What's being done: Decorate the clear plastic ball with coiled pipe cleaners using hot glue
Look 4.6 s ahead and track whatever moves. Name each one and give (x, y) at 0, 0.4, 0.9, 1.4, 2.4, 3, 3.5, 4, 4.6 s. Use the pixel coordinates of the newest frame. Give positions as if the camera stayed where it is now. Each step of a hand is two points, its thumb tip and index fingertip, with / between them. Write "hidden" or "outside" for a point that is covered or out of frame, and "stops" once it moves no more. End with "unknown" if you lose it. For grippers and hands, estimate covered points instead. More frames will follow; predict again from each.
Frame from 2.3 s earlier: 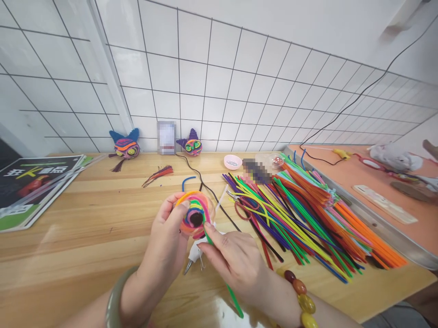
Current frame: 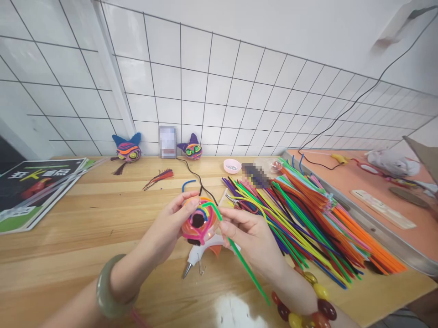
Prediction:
plastic ball decorated with coiled pipe cleaners: (199, 220) (198, 232) (198, 228) (196, 220) (200, 217) (200, 216) (200, 213) stops
green pipe cleaner: (237, 252) (229, 239) (235, 214) (229, 219) (234, 233) (239, 232) (239, 232) (236, 237) (236, 240)
left hand: (201, 198)/(202, 197) (204, 202)/(210, 224) (199, 206)/(206, 212) (204, 221)/(203, 199) (201, 207)/(204, 196) (205, 217)/(209, 206) (210, 224)/(205, 198) (210, 230)/(207, 198) (214, 226)/(208, 200)
right hand: (218, 223)/(210, 214) (221, 237)/(214, 239) (219, 223)/(216, 225) (218, 231)/(215, 230) (222, 238)/(213, 236) (220, 233)/(213, 234) stops

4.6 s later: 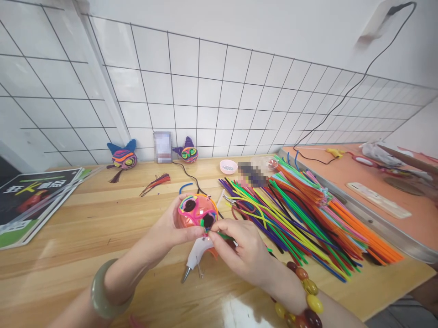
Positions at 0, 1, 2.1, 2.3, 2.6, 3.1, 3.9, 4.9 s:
plastic ball decorated with coiled pipe cleaners: (197, 214) (195, 216) (196, 216) (196, 217) (198, 217) (194, 213) (185, 208) (192, 211)
green pipe cleaner: (231, 241) (225, 236) (222, 239) (232, 277) (236, 271) (233, 272) (212, 232) (222, 234)
left hand: (208, 229)/(202, 202) (196, 213)/(203, 203) (197, 209)/(205, 203) (198, 208)/(204, 201) (198, 209)/(207, 203) (202, 213)/(201, 201) (200, 217)/(181, 189) (205, 215)/(189, 196)
right hand: (214, 234)/(210, 239) (214, 234)/(210, 241) (211, 238)/(203, 223) (214, 239)/(200, 224) (218, 237)/(202, 221) (215, 239)/(199, 221) (209, 235)/(203, 209) (214, 230)/(206, 222)

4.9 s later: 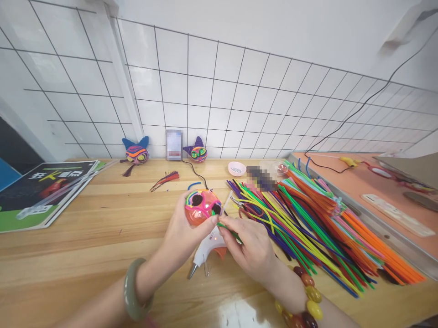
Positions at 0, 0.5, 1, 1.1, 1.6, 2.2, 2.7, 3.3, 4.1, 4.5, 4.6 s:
left hand: (216, 214)/(200, 194) (219, 216)/(205, 197) (219, 218)/(201, 195) (219, 218)/(200, 194) (220, 217)/(203, 195) (219, 218)/(207, 199) (218, 219)/(200, 195) (215, 218)/(199, 194) (216, 215)/(198, 192) (215, 211)/(207, 199) (212, 209)/(208, 199)
right hand: (224, 229)/(218, 221) (226, 230)/(220, 228) (226, 230)/(222, 230) (227, 230)/(223, 230) (226, 230)/(222, 232) (226, 231)/(222, 232) (225, 232)/(221, 232) (222, 229)/(218, 229) stops

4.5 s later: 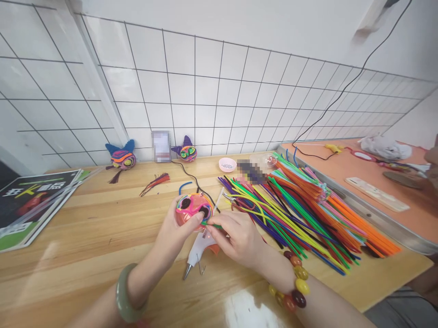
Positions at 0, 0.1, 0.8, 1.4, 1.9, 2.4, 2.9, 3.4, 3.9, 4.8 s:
plastic ball decorated with coiled pipe cleaners: (194, 211) (193, 213) (194, 215) (196, 222) (194, 231) (193, 235) (194, 236) (195, 238) (196, 240) (199, 236)
green pipe cleaner: (218, 227) (217, 226) (221, 227) (216, 228) (218, 231) (225, 232) (224, 237) (227, 238) stops
left hand: (204, 210)/(195, 198) (201, 209)/(197, 199) (196, 206)/(202, 201) (196, 209)/(203, 207) (200, 215)/(207, 218) (202, 218)/(207, 222) (202, 227)/(208, 229) (206, 233)/(207, 230) (207, 237)/(207, 234) (208, 241)/(205, 229)
right hand: (211, 227)/(207, 228) (211, 227)/(207, 228) (210, 227)/(207, 227) (214, 231)/(204, 231) (214, 234)/(204, 238) (215, 235)/(202, 240) (212, 242)/(207, 244) (212, 247)/(211, 241) (213, 249)/(210, 241) (215, 251)/(215, 243)

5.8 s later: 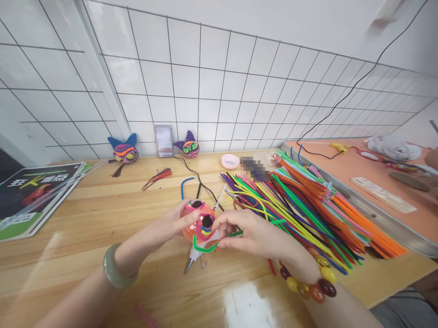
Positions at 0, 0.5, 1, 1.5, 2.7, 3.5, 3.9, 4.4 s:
plastic ball decorated with coiled pipe cleaners: (198, 221) (182, 191) (171, 186) (167, 185) (175, 192) stops
green pipe cleaner: (234, 234) (238, 190) hidden hidden hidden hidden hidden hidden
white hot glue gun: (204, 244) (204, 244) (199, 238) (204, 204) (206, 207) stops
left hand: (202, 210)/(206, 209) (196, 200)/(181, 177) (168, 180)/(173, 173) (159, 177)/(167, 172) (175, 186)/(173, 177) stops
right hand: (219, 247)/(212, 236) (242, 196)/(238, 198) (209, 240)/(221, 242) (223, 206)/(220, 217) (225, 215)/(221, 214) (225, 216)/(225, 220) (225, 216)/(223, 215) (225, 216)/(223, 214)

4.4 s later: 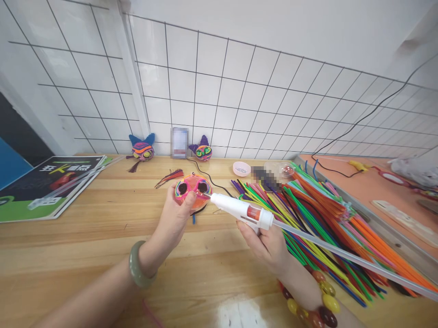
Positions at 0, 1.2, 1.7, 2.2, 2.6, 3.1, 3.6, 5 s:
plastic ball decorated with coiled pipe cleaners: (192, 194) (194, 195) (193, 195) (193, 195) (192, 194) (191, 194) (192, 193) (175, 180)
white hot glue gun: (245, 212) (245, 214) (245, 214) (245, 215) (246, 214) (246, 216) (250, 213) (196, 257)
left hand: (195, 189)/(189, 181) (194, 189)/(192, 182) (195, 189)/(191, 181) (195, 189)/(190, 183) (194, 187)/(190, 182) (193, 186)/(191, 179) (186, 183)/(195, 180) (171, 169)/(175, 168)
right hand: (239, 223)/(237, 221) (238, 225)/(235, 209) (238, 227)/(235, 210) (238, 228)/(235, 210) (239, 226)/(235, 209) (238, 228)/(235, 209) (243, 224)/(238, 221) (229, 221)/(219, 219)

